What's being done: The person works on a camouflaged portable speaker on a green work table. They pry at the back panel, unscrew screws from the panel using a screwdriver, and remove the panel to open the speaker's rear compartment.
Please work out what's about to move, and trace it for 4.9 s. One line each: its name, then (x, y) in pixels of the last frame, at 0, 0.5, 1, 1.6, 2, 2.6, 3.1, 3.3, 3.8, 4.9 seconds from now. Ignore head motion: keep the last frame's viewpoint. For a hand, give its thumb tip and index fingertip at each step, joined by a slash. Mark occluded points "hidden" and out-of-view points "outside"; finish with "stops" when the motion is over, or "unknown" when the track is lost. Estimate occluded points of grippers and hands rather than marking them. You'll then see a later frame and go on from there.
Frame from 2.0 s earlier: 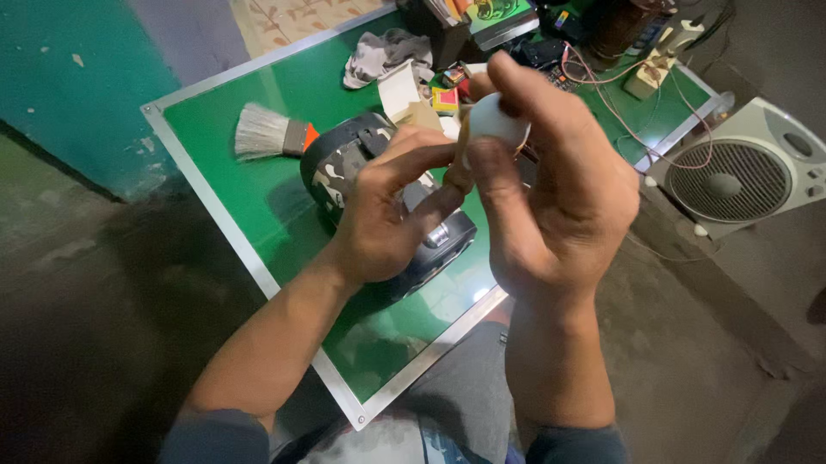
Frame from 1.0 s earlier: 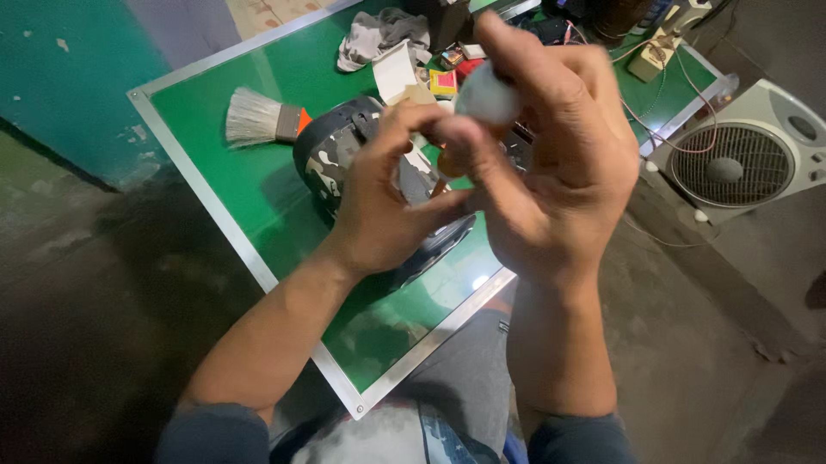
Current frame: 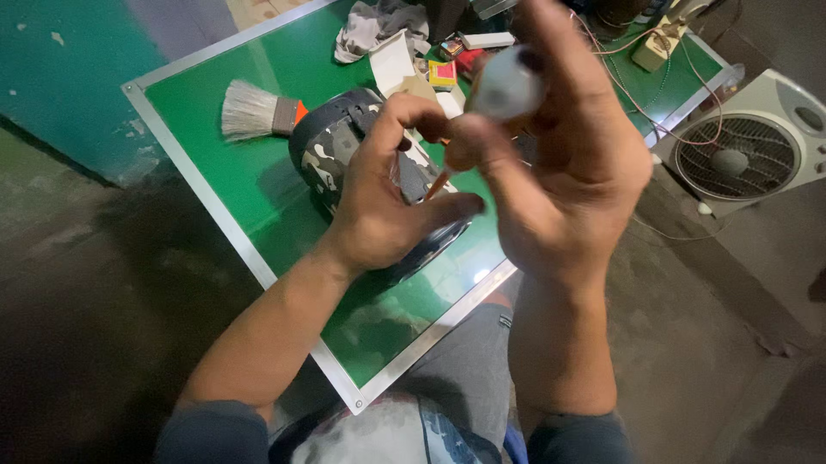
orange and white screwdriver: (480, 124) (551, 111) (632, 87) (551, 238) (584, 226) (618, 158) (603, 152) (596, 155) (496, 151) (492, 146)
camouflage portable speaker: (368, 175) (384, 183) (388, 180) (387, 204) (387, 204) (376, 177) (373, 170) (375, 167) (363, 176) (366, 178)
small gray clip cover: hidden (427, 181) (454, 159) (477, 142) (488, 133) stops
left hand: (471, 195)/(447, 130) (419, 195)/(433, 168) (440, 177)/(439, 171) (495, 132)/(509, 128) (494, 105)/(523, 88) (415, 228)/(438, 179) (446, 249)/(430, 175) (445, 246)/(433, 179) (452, 243)/(443, 210) (447, 230)/(445, 204)
right hand: (457, 109)/(541, 11) (600, 86)/(665, 18) (722, 74)/(800, 11) (583, 249)/(615, 238) (623, 239)/(664, 226) (689, 153)/(707, 115) (659, 147)/(692, 103) (649, 140)/(682, 99) (516, 129)/(532, 104) (539, 98)/(561, 75)

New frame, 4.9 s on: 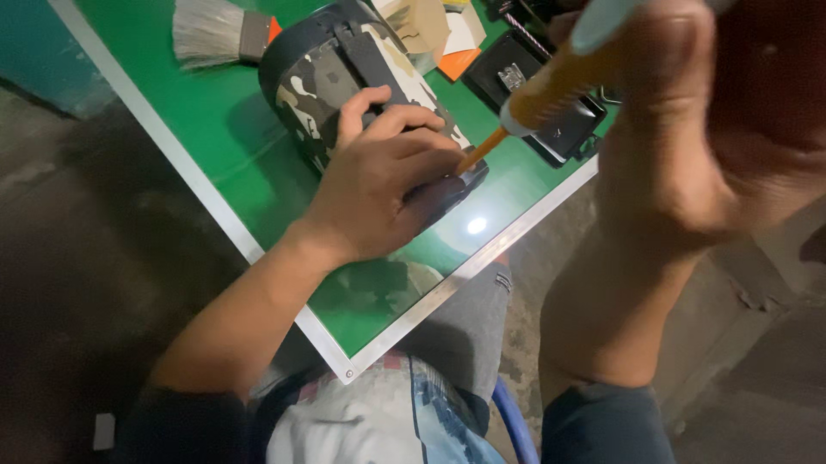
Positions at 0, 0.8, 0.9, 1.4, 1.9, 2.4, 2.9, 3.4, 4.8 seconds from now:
orange and white screwdriver: (549, 90) (523, 94) (522, 95) (535, 91) (548, 97) (512, 94) (524, 79) (568, 69) (556, 79)
camouflage portable speaker: (369, 116) (371, 122) (373, 123) (375, 123) (374, 121) (378, 119) (385, 117) (388, 117) (383, 112)
left hand: (463, 192)/(464, 160) (449, 192)/(459, 180) (448, 191)/(465, 180) (450, 187)/(465, 167) (446, 172)/(484, 126) (508, 151)/(505, 88) (506, 150)/(519, 87) (535, 159)/(522, 101) (509, 151)/(517, 86)
right hand: (633, 23)/outside (648, 52)/(658, 25) (641, 43)/(651, 15) (654, 41)/(668, 2) (647, 44)/(664, 3) (625, 62)/(647, 11) (588, 63)/outside (575, 52)/outside (600, 53)/outside

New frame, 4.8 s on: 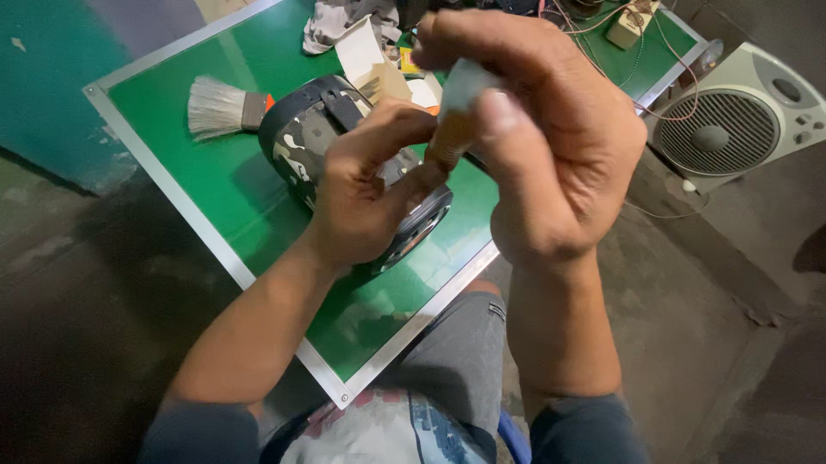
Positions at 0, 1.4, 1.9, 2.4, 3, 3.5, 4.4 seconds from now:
orange and white screwdriver: (454, 122) (576, 111) (560, 126) (566, 125) (521, 122) (517, 122) (497, 130)
left hand: (451, 180)/(445, 130) (403, 226)/(406, 216) (420, 220)/(394, 203) (412, 220)/(397, 213) (407, 237)/(396, 205) (407, 239)/(398, 203) (410, 237)/(419, 200)
right hand: (476, 102)/(465, 37) (631, 59)/(709, 17) (607, 64)/(678, 19) (589, 67)/(660, 15) (564, 75)/(625, 24) (559, 77)/(622, 24) (525, 96)/(578, 32)

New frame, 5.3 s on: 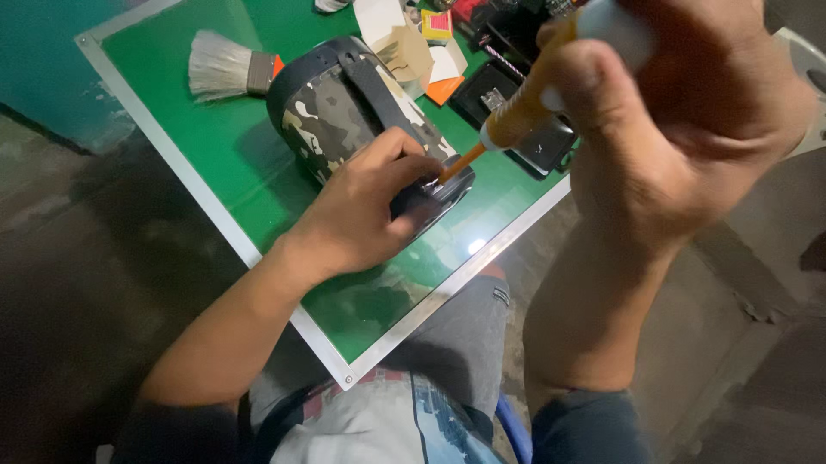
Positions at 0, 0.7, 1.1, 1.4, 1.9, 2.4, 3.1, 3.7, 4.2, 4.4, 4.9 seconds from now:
orange and white screwdriver: (529, 106) (548, 114) (541, 118) (530, 129) (645, 136) (504, 203) (471, 210) (476, 215) (480, 220) stops
camouflage portable speaker: (366, 137) (369, 133) (366, 135) (365, 135) (363, 134) (377, 159) (377, 159) (369, 159) (374, 147) stops
black strap handle: (378, 99) (378, 99) (378, 99) (378, 99) (378, 99) (378, 99) (378, 99) (417, 144) (265, 77) (279, 90) (456, 110)
silver handle bracket: (431, 184) (431, 184) (431, 184) (431, 184) (431, 184) (431, 184) (431, 184) (431, 184) (413, 142) (404, 121) (374, 49)
left hand: (436, 209)/(442, 174) (434, 204)/(444, 172) (430, 203)/(438, 176) (426, 199)/(432, 181) (432, 190)/(424, 176) (487, 135)/(480, 125) (410, 127)/(455, 102) (389, 166)/(408, 129) (235, 51)/(244, 45) (244, 43)/(252, 45) (406, 149)/(410, 118)
right hand: (600, 66)/(627, 10) (641, 63)/(673, 12) (617, 78)/(637, 30) (602, 99)/(622, 52) (760, 144)/(790, 117) (520, 216)/(543, 224) (464, 222)/(481, 211) (404, 260)/(467, 184) (455, 238)/(495, 198) (466, 222)/(491, 197) (450, 198)/(459, 182)

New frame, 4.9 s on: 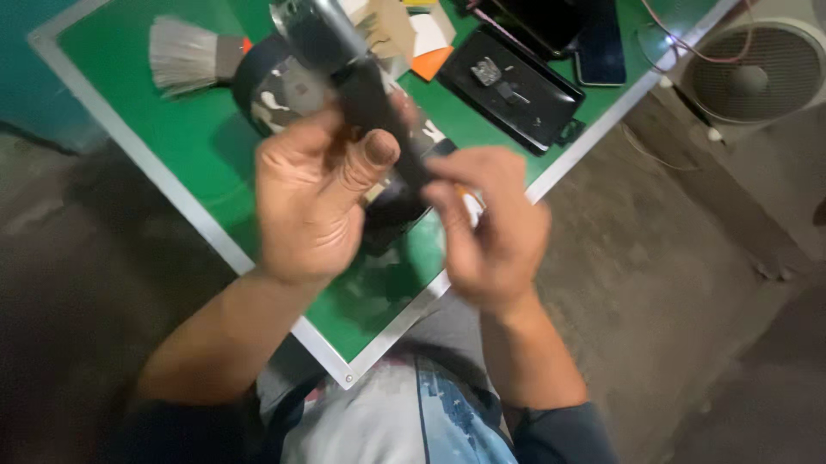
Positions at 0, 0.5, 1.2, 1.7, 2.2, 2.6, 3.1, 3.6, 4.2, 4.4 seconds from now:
orange and white screwdriver: (476, 211) (476, 211) (476, 211) (476, 211) (476, 211) (505, 187) (621, 92) (624, 36) (525, 46) (528, 39)
camouflage portable speaker: (351, 135) (351, 135) (367, 133) (361, 133) (358, 130) (361, 123) (362, 118) (362, 118) (399, 127) (398, 122)
black strap handle: hidden (537, 84) (574, 93) stops
silver handle bracket: (314, 28) (432, 96) (499, 134) (539, 86) (525, 91) stops
left hand: (383, 141)/(388, 104) (308, 125)/(304, 107) (370, 153)/(377, 134) (367, 151)/(375, 139) (364, 146)/(371, 133) (369, 147)/(374, 128) (420, 112)/(420, 72) (429, 131)/(409, 81) (476, 153)/(478, 129) (473, 156)/(476, 128)
right hand: (440, 190)/(449, 172) (547, 96)/(554, 87) (483, 157)/(495, 141) (539, 67)/(541, 66) (532, 90)/(550, 105) (503, 201)/(522, 181) (671, 125)/(696, 86) (722, 50)/(744, 12) outside (706, 1)/outside

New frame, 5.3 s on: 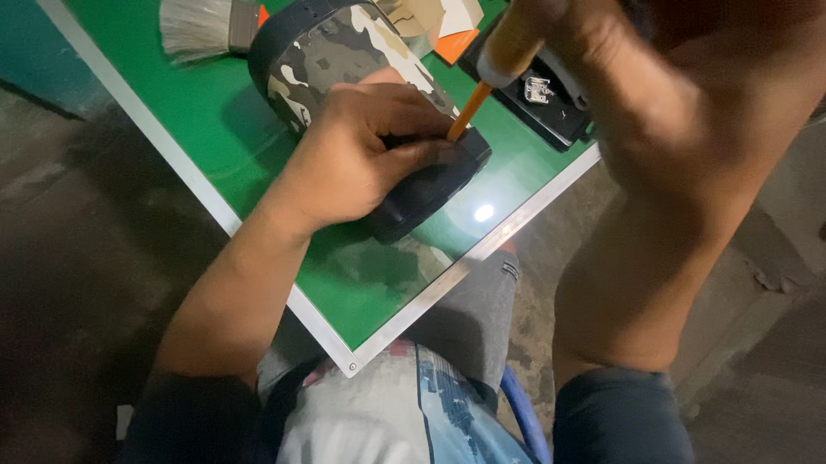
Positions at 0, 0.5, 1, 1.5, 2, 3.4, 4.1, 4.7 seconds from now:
orange and white screwdriver: (510, 49) (518, 66) (497, 69) (499, 67) (512, 61) hidden hidden hidden
camouflage portable speaker: (369, 113) (367, 116) (355, 116) (349, 115) (363, 101) (392, 109) (399, 100) (398, 102)
left hand: (446, 153)/(454, 137) (450, 170)/(453, 146) (444, 170)/(444, 142) (448, 159)/(454, 133) (449, 145)/(456, 108) (481, 132)/(495, 59) (484, 127)/(476, 62) (478, 130)/(478, 52)
right hand: (648, 36)/outside (661, 29)/outside (660, 17)/outside (664, 20)/outside (664, 13)/outside (527, 64)/outside (452, 61)/outside (549, 65)/outside

